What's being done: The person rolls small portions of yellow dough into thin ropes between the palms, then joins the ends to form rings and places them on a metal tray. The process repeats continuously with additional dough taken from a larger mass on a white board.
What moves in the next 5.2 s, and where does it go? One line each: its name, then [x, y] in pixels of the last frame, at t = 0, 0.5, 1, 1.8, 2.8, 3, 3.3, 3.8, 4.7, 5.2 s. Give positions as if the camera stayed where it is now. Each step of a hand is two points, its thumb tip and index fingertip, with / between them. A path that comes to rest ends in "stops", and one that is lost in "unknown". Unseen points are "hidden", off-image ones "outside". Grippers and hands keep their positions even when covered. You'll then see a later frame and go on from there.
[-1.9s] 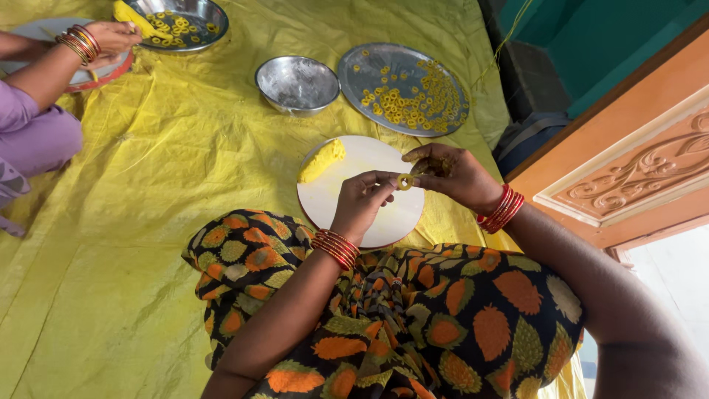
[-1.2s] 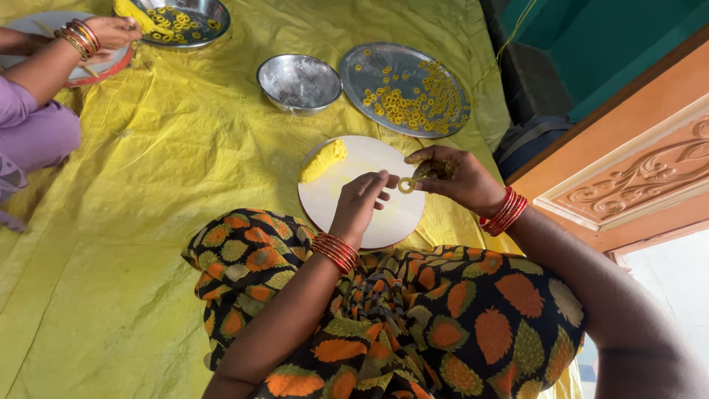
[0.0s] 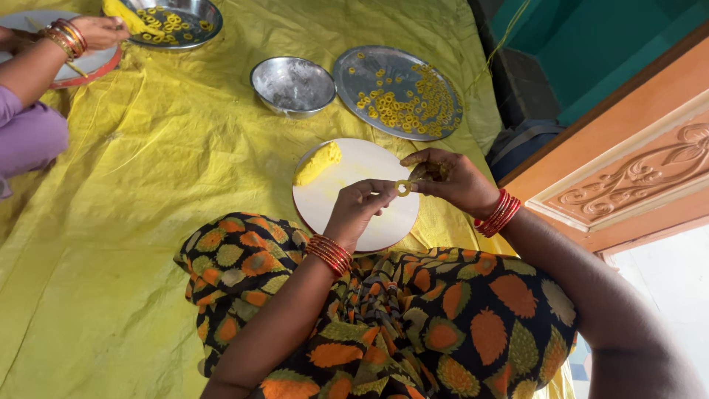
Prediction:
yellow dough ring: [402, 188] [402, 190] [399, 192] [398, 187] [404, 190] [405, 193] [402, 190] [396, 150] [366, 164] [393, 127]
left hand: [394, 192]/[394, 195] [391, 190]/[396, 192] [391, 185]/[394, 188] [393, 188]/[394, 187] [398, 189]/[398, 188] [399, 188]/[398, 188] [398, 184]/[400, 182] [280, 171]/[276, 159] [116, 258]/[102, 260] [150, 297]/[128, 306]
right hand: [412, 190]/[406, 164] [410, 192]/[405, 165] [409, 192]/[403, 165] [413, 183]/[402, 163] [408, 198]/[397, 163] [407, 197]/[396, 164] [409, 196]/[399, 163] [392, 164]/[390, 143] [369, 162]/[365, 163] [404, 127]/[404, 123]

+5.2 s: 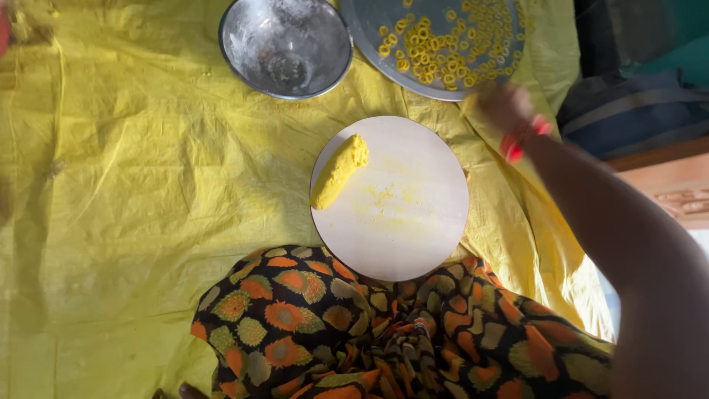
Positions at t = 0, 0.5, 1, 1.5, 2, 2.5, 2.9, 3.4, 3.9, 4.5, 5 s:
yellow dough log: [339, 171] [339, 171] [339, 171] [339, 171] [339, 171] [339, 171] [339, 171] [334, 162] [351, 190] [462, 292] [455, 295]
yellow dough ring: [473, 104] [551, 86] [542, 108] hidden hidden hidden hidden hidden hidden hidden hidden
round white board: [389, 198] [389, 198] [389, 198] [389, 198] [391, 195] [384, 207] [402, 224] stops
left hand: [193, 365]/[172, 378] [186, 366]/[165, 379] [183, 354]/[148, 367] [218, 254]/[210, 245] [352, 241]/[325, 241] [348, 248]/[324, 249] [366, 243]/[345, 226] [333, 184]/[307, 152] [347, 210]/[330, 188] [424, 293]/[421, 261] [434, 300]/[423, 265]
right hand: [490, 106]/[490, 98] [543, 91]/[543, 79] [526, 122]/[527, 105] [475, 257]/[473, 223] [481, 293]/[475, 257] [480, 299]/[474, 260] [480, 314]/[471, 275] [485, 303]/[475, 271] [473, 301]/[465, 270] [473, 306]/[489, 233] [476, 303]/[470, 258]

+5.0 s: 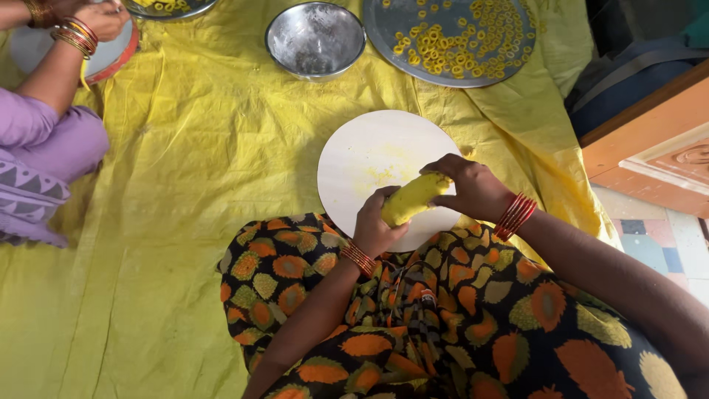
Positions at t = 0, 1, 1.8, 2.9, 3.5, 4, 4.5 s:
yellow dough log: [414, 198] [408, 171] [354, 144] [336, 148] [340, 145] [354, 148] [352, 154]
small yellow dough piece: hidden [456, 139] [505, 120] [454, 167] [460, 164] [465, 162] [463, 170]
left hand: [409, 220]/[396, 190] [412, 207]/[405, 181] [367, 197]/[339, 151] [341, 183]/[316, 156] [337, 178]/[322, 152] [344, 176]/[339, 153] [346, 175]/[330, 155]
right hand: [430, 204]/[422, 167] [455, 144]/[460, 134] [493, 131]/[501, 114] [460, 174]/[458, 155] [465, 170]/[463, 154] [469, 169]/[467, 152] [467, 176]/[466, 158]

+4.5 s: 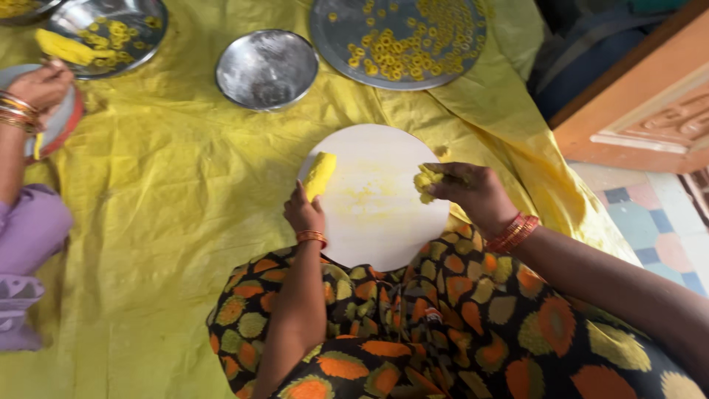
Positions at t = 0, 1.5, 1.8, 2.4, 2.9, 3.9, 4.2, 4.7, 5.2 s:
yellow dough log: [318, 177] [309, 217] stops
small yellow dough piece: [428, 182] [402, 171] [370, 194] [380, 236] [370, 197] [408, 212] [378, 231] [340, 253] [479, 239]
left hand: [318, 197]/[297, 180] [351, 180]/[346, 159] [318, 173]/[355, 136] [344, 192]/[376, 215] [293, 206]/[352, 176] [328, 237]/[326, 156] [290, 219]/[300, 141] [248, 283]/[282, 159] outside/[448, 218]
right hand: [433, 189]/[429, 169] [429, 195]/[410, 155] [425, 218]/[390, 179] [437, 268]/[397, 258] [430, 235]/[395, 207] [414, 212]/[404, 198] [395, 247]/[369, 221] [380, 343]/[363, 218] [562, 219]/[493, 57]

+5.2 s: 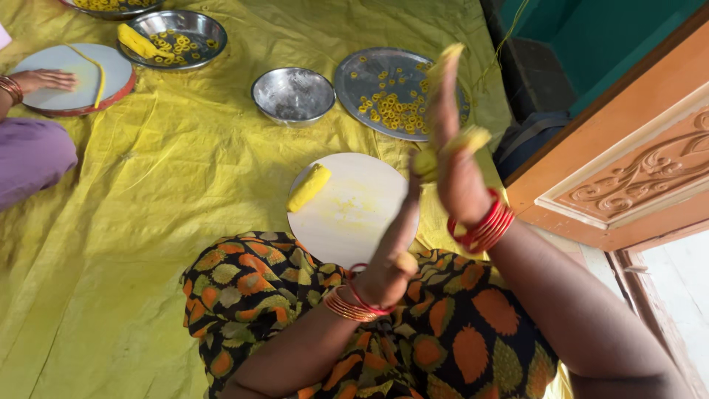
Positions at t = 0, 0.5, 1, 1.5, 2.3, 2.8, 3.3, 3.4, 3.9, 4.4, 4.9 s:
small yellow dough piece: [425, 164] [322, 198] [372, 204] [347, 201] [370, 194] [375, 187] [387, 171] [399, 147] [388, 165] [359, 186] [323, 219]
small yellow dough piece: hidden hidden hidden hidden hidden hidden [354, 186] [330, 173] [327, 197] [343, 216] [325, 233]
left hand: [394, 261]/[409, 162] [255, 217]/[284, 123] [360, 262]/[371, 165] [303, 196]/[352, 155] [381, 203]/[361, 167] [365, 195]/[369, 186] [346, 186]/[352, 175] [328, 179]/[334, 167] [312, 179]/[326, 188] [346, 182]/[354, 178] [310, 214]/[319, 216]
right hand: [472, 140]/[449, 61] [363, 258]/[339, 166] [397, 198]/[368, 111] [344, 223]/[341, 143] [388, 204]/[364, 180] [384, 204]/[373, 174] [388, 182]/[382, 159] [394, 164]/[388, 143] [381, 178]/[374, 163] [363, 176]/[363, 165] [362, 186]/[359, 171]

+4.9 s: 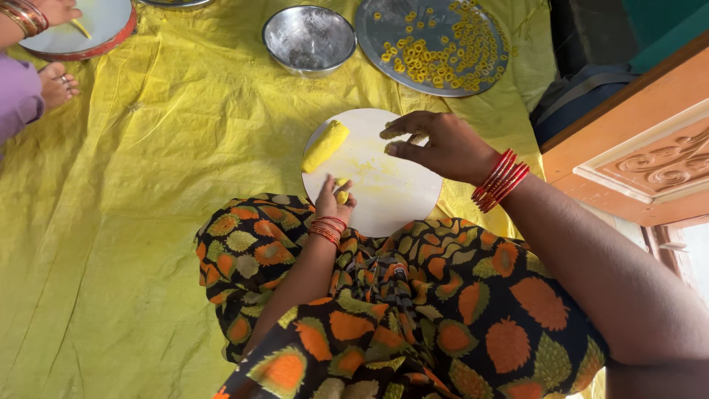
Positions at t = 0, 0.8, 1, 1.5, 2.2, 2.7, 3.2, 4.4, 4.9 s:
small yellow dough piece: [341, 183] [396, 147] [404, 142] [413, 132] [454, 109] [485, 128] [446, 73] [345, 167] [382, 168]
left hand: [328, 176]/[338, 179] [384, 150]/[389, 142] [387, 146]/[394, 138] [390, 141]/[390, 133] [348, 182]/[344, 174] [346, 171]/[342, 162] [347, 173]/[353, 163] [314, 113]/[335, 87] [371, 138]/[382, 102]
right hand: [389, 150]/[386, 133] [401, 160]/[389, 133] [404, 157]/[397, 129] [410, 144]/[413, 119] [455, 113]/[466, 97] [471, 139]/[487, 109] [435, 88]/[446, 64] [363, 178]/[356, 154] [392, 201]/[392, 156]

